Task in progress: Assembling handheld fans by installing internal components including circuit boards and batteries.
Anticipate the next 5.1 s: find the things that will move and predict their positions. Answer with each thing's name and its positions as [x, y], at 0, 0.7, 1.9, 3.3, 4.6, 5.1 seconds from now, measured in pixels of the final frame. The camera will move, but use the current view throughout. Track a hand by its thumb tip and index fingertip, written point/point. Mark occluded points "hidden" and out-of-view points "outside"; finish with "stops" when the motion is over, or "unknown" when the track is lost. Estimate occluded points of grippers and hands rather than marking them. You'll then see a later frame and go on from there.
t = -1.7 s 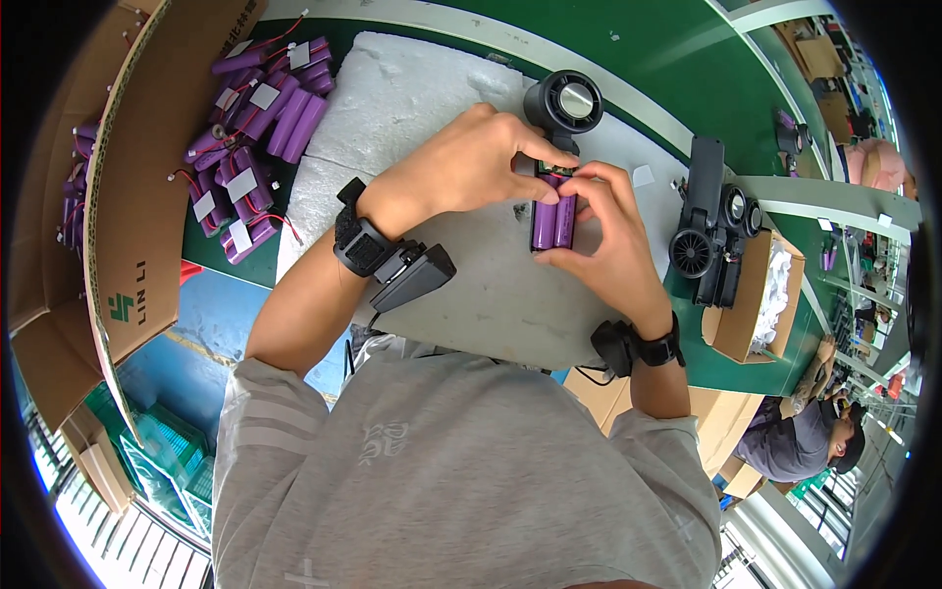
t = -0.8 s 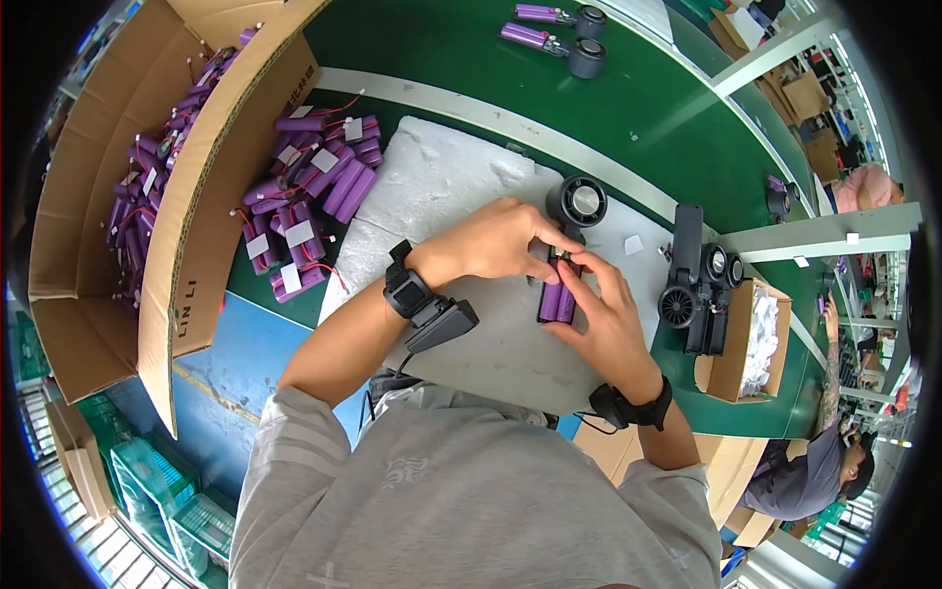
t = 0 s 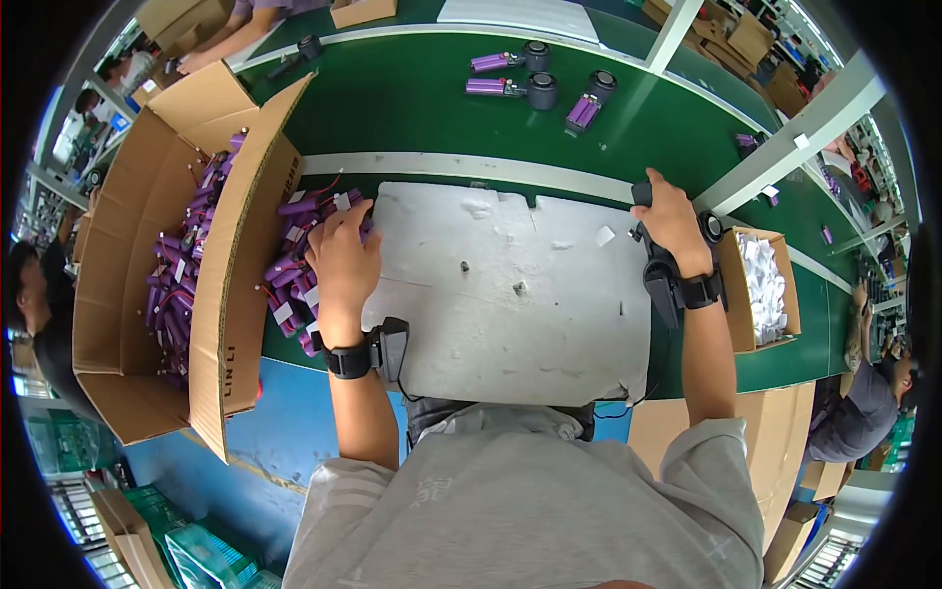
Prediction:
black handheld fan housing: [648, 209] [536, 234] [536, 236] [543, 249] stops
purple battery pack with red lead: [358, 230] [351, 260] [605, 253] [583, 268] [572, 271] [571, 272]
small green circuit board: hidden [509, 248] [507, 249] [522, 269] [516, 256] [519, 254]
left hand: [375, 241]/[371, 204] [352, 270]/[364, 238] [515, 263]/[512, 242] [511, 272]/[524, 262] [515, 273]/[526, 252] [514, 273]/[526, 245]
right hand: [639, 203]/[649, 171] [556, 298]/[549, 292] [608, 226]/[598, 214] [552, 271]/[545, 261] [539, 270]/[541, 266] [539, 269]/[542, 267]

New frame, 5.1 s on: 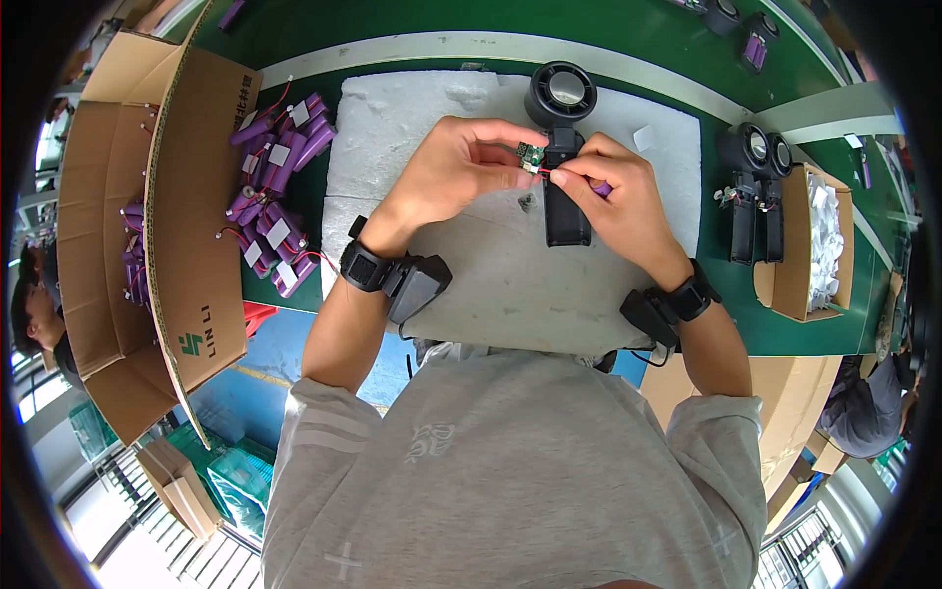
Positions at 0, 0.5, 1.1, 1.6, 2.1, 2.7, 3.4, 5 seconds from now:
small green circuit board: [531, 156] [533, 157] [532, 160] [539, 153] [556, 163] [564, 160] [565, 162] [560, 170]
left hand: [524, 181]/[542, 145] [527, 180]/[542, 149] [531, 180]/[547, 156] [534, 177]/[550, 148] [531, 179]/[555, 145] [537, 178]/[551, 153] [539, 177]/[553, 154] [547, 189]/[544, 158]

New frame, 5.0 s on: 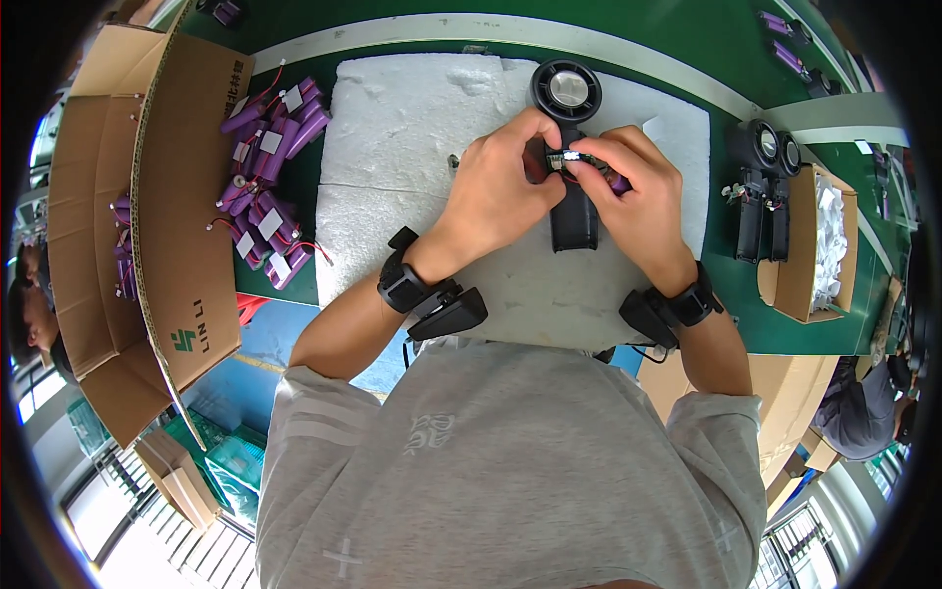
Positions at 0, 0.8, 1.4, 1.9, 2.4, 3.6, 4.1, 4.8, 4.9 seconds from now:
black handheld fan housing: [570, 155] [569, 154] [570, 154] [546, 131] [547, 133] [555, 131] stops
small green circuit board: [565, 159] [563, 159] [576, 165] [548, 136] stops
white adhesive backing paper: hidden hidden hidden [629, 173] [618, 159] [587, 207] [585, 196] [667, 117] [730, 55]
left hand: [551, 179]/[549, 147] [553, 178]/[551, 149] [554, 159]/[577, 150] [525, 154]/[551, 128] [529, 153]/[548, 127] [535, 152]/[557, 125] stops
right hand: [578, 165]/[579, 145] [575, 161]/[579, 141] [582, 188]/[585, 156] [612, 181]/[596, 157] [617, 185]/[624, 178] [625, 178]/[627, 172] [622, 180]/[622, 175] [699, 117]/[701, 116] [747, 61]/[750, 69]

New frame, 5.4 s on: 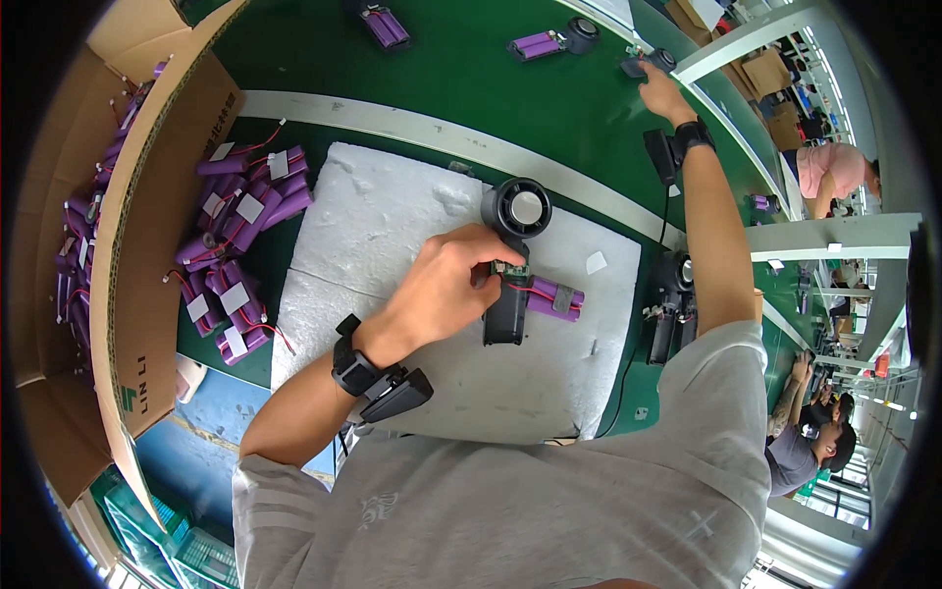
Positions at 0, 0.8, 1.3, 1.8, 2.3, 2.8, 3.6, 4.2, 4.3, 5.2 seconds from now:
purple battery pack with red lead: [555, 299] [555, 299] [555, 299] [541, 300] [536, 333] [553, 331] [512, 330] [508, 322] stops
white adhesive backing paper: [680, 225] [691, 242] [691, 242] [691, 242] [691, 242] [691, 242] hidden hidden hidden hidden
black handheld fan housing: [648, 65] [644, 201] [643, 258] stops
right hand: [639, 78]/[638, 56] [632, 230]/[639, 221] [637, 328]/[638, 307] [535, 300]/[529, 265] [541, 350]/[516, 276] [565, 381]/[526, 284] [514, 363]/[510, 292] [513, 352]/[502, 299] [514, 352]/[502, 302] [512, 345]/[501, 307]

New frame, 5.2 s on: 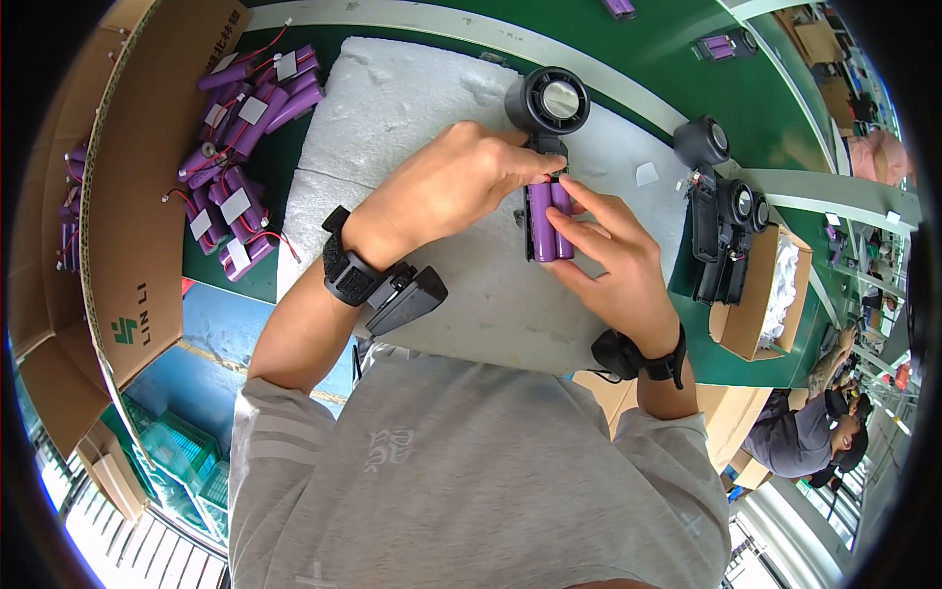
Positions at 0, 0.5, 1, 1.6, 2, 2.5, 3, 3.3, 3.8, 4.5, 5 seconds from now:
black handheld fan housing: [546, 161] [547, 158] [546, 158] [544, 157] [543, 155] [554, 165] [559, 168] [565, 43] outside stops
purple battery pack with red lead: [551, 221] [550, 216] [549, 213] [545, 213] [544, 208] [552, 222] [559, 219] [565, 78] outside stops
black handheld fan housing: [704, 184] [704, 184] [704, 184] [704, 184] [704, 184] [704, 184] [704, 184] [704, 184] [704, 184] [700, 173] [642, 151]
purple battery pack with red lead: hidden hidden hidden hidden hidden hidden hidden hidden [224, 74] [259, 12] [588, 114]
left hand: [523, 168]/[556, 156] [534, 183]/[556, 156] [540, 207]/[555, 158] [537, 204]/[552, 155] [535, 205]/[548, 161] [535, 209]/[553, 171] [535, 207]/[564, 169] [492, 102]/[491, 55] [313, 21]/outside outside outside
right hand: [553, 259]/[544, 212] [553, 250]/[569, 222] [552, 249]/[568, 216] [545, 251]/[554, 188] [540, 242]/[544, 181] [561, 195]/[563, 190] [551, 264]/[556, 198] [567, 147]/[586, 83] [656, 198]/[688, 151] [671, 200]/[696, 147] [632, 206]/[638, 147]

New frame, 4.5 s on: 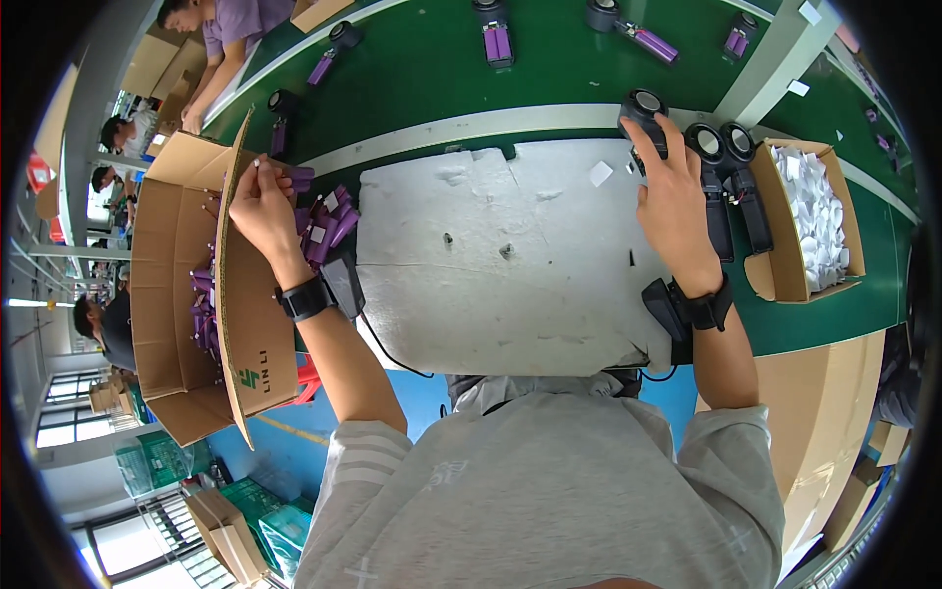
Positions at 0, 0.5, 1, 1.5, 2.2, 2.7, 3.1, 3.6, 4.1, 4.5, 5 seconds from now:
black handheld fan housing: [651, 144] [567, 160] [544, 209] [546, 210] [539, 217] stops
purple battery pack with red lead: [296, 177] [435, 172] [518, 177] [588, 195] [568, 237] [570, 241] [568, 245] [584, 237] [585, 254] hidden hidden
small green circuit board: hidden [561, 199] [518, 229] [519, 230] [525, 229] [527, 233] [522, 230] [510, 229] [520, 234] [501, 226] [500, 237]
left hand: [269, 160]/[274, 158] [345, 146]/[358, 123] [458, 138]/[472, 114] [539, 240]/[529, 201] [527, 248]/[535, 216] [517, 242]/[528, 227] [527, 246]/[533, 225] [526, 247]/[529, 232] [521, 229]/[522, 231] [496, 224]/[497, 232] [501, 230]/[501, 236]
right hand: [651, 185]/[633, 125] [601, 208]/[558, 159] [558, 223]/[555, 159] [558, 204]/[567, 189] [543, 237]/[543, 219] [547, 239]/[546, 222] [545, 242]/[545, 225] [551, 233]/[557, 225] [542, 252]/[548, 249] [528, 237]/[543, 242] [527, 241]/[526, 238]

